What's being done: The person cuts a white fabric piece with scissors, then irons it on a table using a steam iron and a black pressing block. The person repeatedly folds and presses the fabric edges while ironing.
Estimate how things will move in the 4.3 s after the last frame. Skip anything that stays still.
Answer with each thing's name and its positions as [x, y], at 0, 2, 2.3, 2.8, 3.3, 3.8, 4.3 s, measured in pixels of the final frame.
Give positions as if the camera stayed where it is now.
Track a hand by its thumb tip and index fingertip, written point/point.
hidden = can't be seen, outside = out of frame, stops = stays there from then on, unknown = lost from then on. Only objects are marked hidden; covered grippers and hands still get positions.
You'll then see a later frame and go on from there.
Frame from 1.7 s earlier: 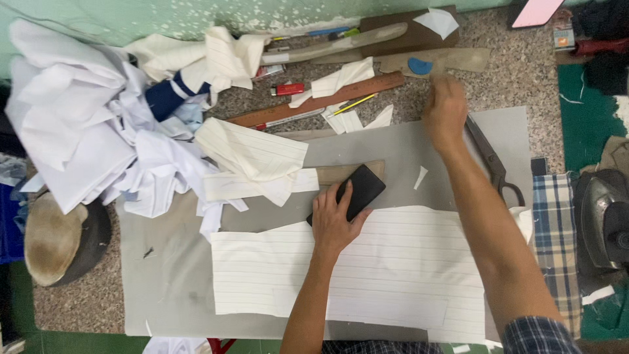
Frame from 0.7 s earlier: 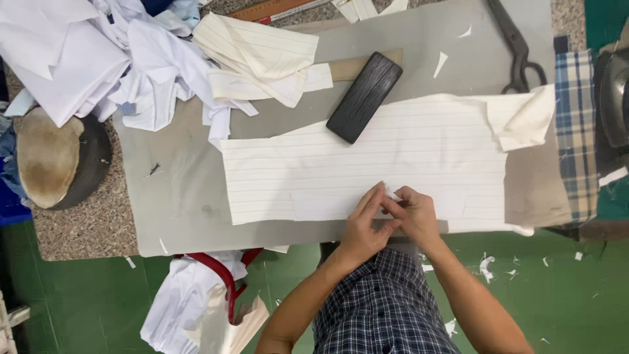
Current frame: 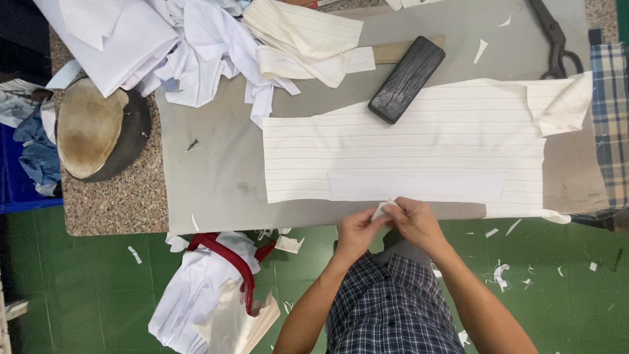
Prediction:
steam iron: hidden outside [610, 146] [589, 157] [581, 160] [584, 161] [579, 160]
small white fabric patch: [383, 209] [470, 179] stops
left hand: [387, 221]/[383, 212] [495, 201]/[475, 183] [514, 203]/[493, 173] [524, 201]/[499, 172] stops
right hand: [383, 207]/[388, 220] outside [623, 150]/[604, 126] [590, 172]/[585, 142] [581, 177]/[577, 147] [579, 175]/[576, 148] [575, 179]/[571, 149]

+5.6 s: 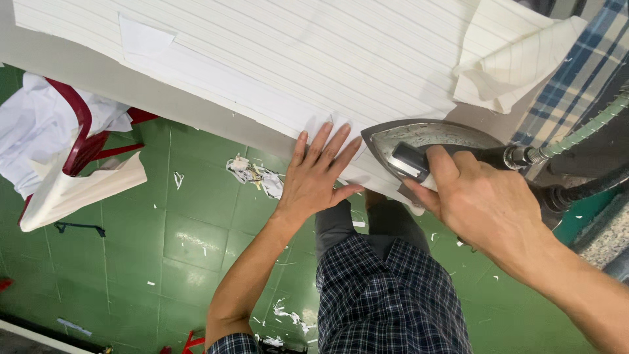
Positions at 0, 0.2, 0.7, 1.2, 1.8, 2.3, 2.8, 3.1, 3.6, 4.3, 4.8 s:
black pressing block: outside outside outside outside outside outside [213, 57] [225, 47] [212, 46] [208, 48] [214, 41]
steam iron: [428, 159] [425, 159] [423, 159] [390, 139] [357, 132] [372, 130] [358, 137] [372, 131] [361, 135] [360, 148] [367, 151]
left hand: [367, 187]/[360, 139] [367, 186]/[354, 137] [360, 185]/[354, 139] [348, 183]/[327, 131] [420, 200]/[380, 218] outside [233, 95]/[200, 55] [247, 78]/[217, 31] [236, 71]/[200, 22] [223, 68]/[209, 30] [232, 66]/[211, 26]
right hand: [407, 189]/[441, 157] [406, 189]/[443, 162] [407, 191]/[443, 162] [369, 164]/[402, 133] [323, 148]/[328, 104] [324, 142]/[351, 125] [309, 143]/[329, 112] [314, 134]/[343, 122] [305, 138]/[342, 122] [318, 141]/[360, 127] [316, 157]/[352, 138]

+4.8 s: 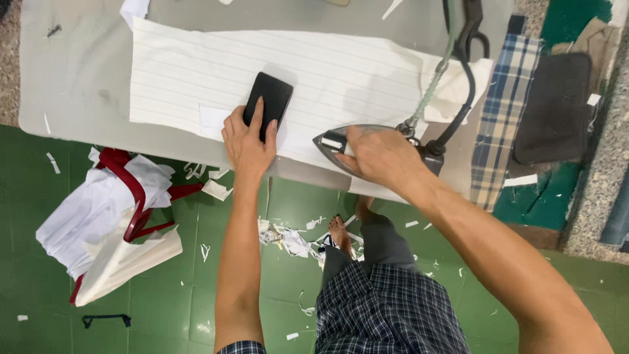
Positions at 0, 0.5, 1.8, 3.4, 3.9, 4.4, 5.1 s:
black pressing block: [265, 106] [267, 106] [328, 145] [395, 152] stops
steam iron: [371, 152] [378, 146] [449, 160] [455, 93] [284, 116] [286, 118] [255, 113]
left hand: [274, 121]/[262, 99] [275, 121]/[264, 99] [336, 167]/[345, 140] [236, 194]/[225, 174] [225, 139]/[208, 123] [236, 151]/[217, 120] [238, 147]/[216, 117]
right hand: [339, 162]/[360, 148] [338, 163]/[358, 147] [418, 173]/[437, 164] [446, 94]/[452, 60] [267, 135]/[275, 106] [276, 133]/[285, 107] [241, 132]/[257, 103]

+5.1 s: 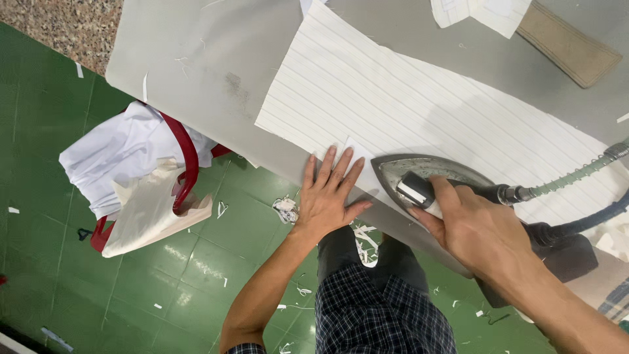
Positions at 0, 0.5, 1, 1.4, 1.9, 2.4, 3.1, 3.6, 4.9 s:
steam iron: [437, 195] [440, 192] [427, 186] [428, 186] [443, 196] [461, 213] [425, 182] [438, 190] [421, 178]
left hand: [375, 201]/[364, 159] [375, 199]/[362, 158] [373, 199]/[354, 154] [367, 187]/[356, 141] [372, 198]/[355, 156] [376, 203]/[364, 159] [376, 200]/[356, 155] [375, 199]/[355, 155] [370, 181]/[353, 139]
right hand: [416, 214]/[436, 176] [421, 215]/[444, 180] [399, 201]/[431, 174] [405, 201]/[423, 169] [424, 212]/[447, 181] [443, 235]/[468, 201] [401, 198]/[434, 175] [423, 210]/[450, 183] [395, 195]/[427, 170]

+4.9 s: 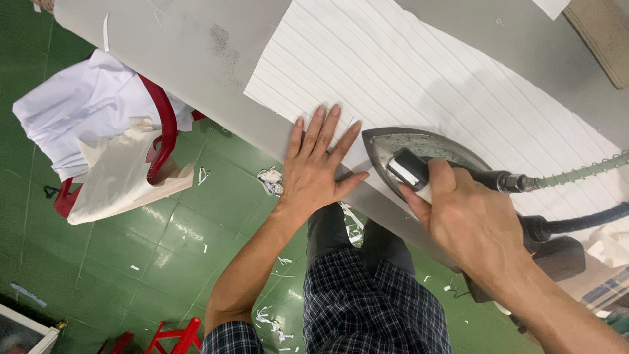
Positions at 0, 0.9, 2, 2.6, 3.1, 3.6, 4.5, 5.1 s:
black pressing block: [541, 264] [541, 264] [541, 264] [541, 264] [465, 197] [463, 213] [445, 204] [447, 206]
steam iron: [432, 175] [419, 187] [385, 167] [378, 161] [381, 168] [387, 179] [352, 148] [355, 155]
left hand: [372, 171]/[359, 122] [352, 180]/[306, 146] [474, 249]/[450, 235] [506, 258]/[511, 239] [501, 228]/[516, 221] [474, 247]/[510, 231] [446, 213]/[492, 217] [447, 218]/[489, 217]
right hand: [401, 191]/[440, 166] [382, 174]/[416, 131] [349, 156]/[381, 137] [335, 144]/[362, 125] [338, 158]/[354, 121] [336, 172]/[369, 146] [302, 124]/[338, 111] [302, 144]/[337, 120]

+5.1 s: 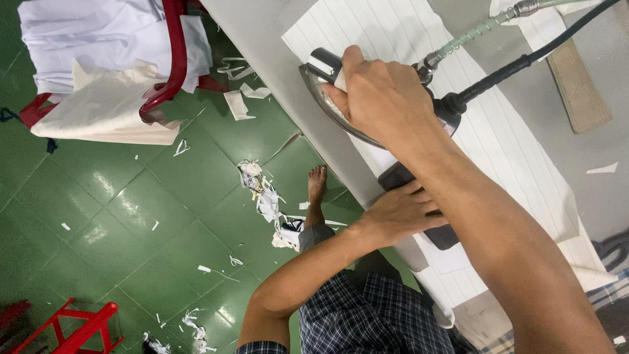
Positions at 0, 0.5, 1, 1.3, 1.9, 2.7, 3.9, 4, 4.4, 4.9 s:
black pressing block: [421, 205] [413, 187] [370, 107] [363, 82] [408, 173] [490, 307] [437, 180] [486, 177] [627, 141] outside
steam iron: [369, 103] [355, 77] [426, 6] [472, 174] [476, 279] outside outside stops
large dark scissors: [613, 252] [613, 252] [613, 252] [613, 252] [613, 252] [613, 252] [613, 252] [613, 252] outside [483, 192]
large white striped fabric panel: [452, 148] [452, 148] [452, 148] [452, 148] [452, 148] [452, 148] [437, 172] [445, 174] stops
left hand: [419, 213]/[457, 213] [401, 196]/[438, 187] [372, 133]/[389, 102] [359, 113]/[374, 78] [375, 180]/[430, 169] [456, 300]/[504, 295] [401, 184]/[434, 175] [446, 184]/[479, 176] [539, 168]/[594, 156] [523, 177]/[521, 161]
right hand: [324, 85]/[360, 75] [305, 66]/[340, 54] [368, 13]/outside [445, 165]/[475, 161] [465, 277]/[476, 280] outside [486, 249]/[501, 241] [548, 259]/[563, 251] [620, 221]/[625, 227] [494, 221]/[501, 201]

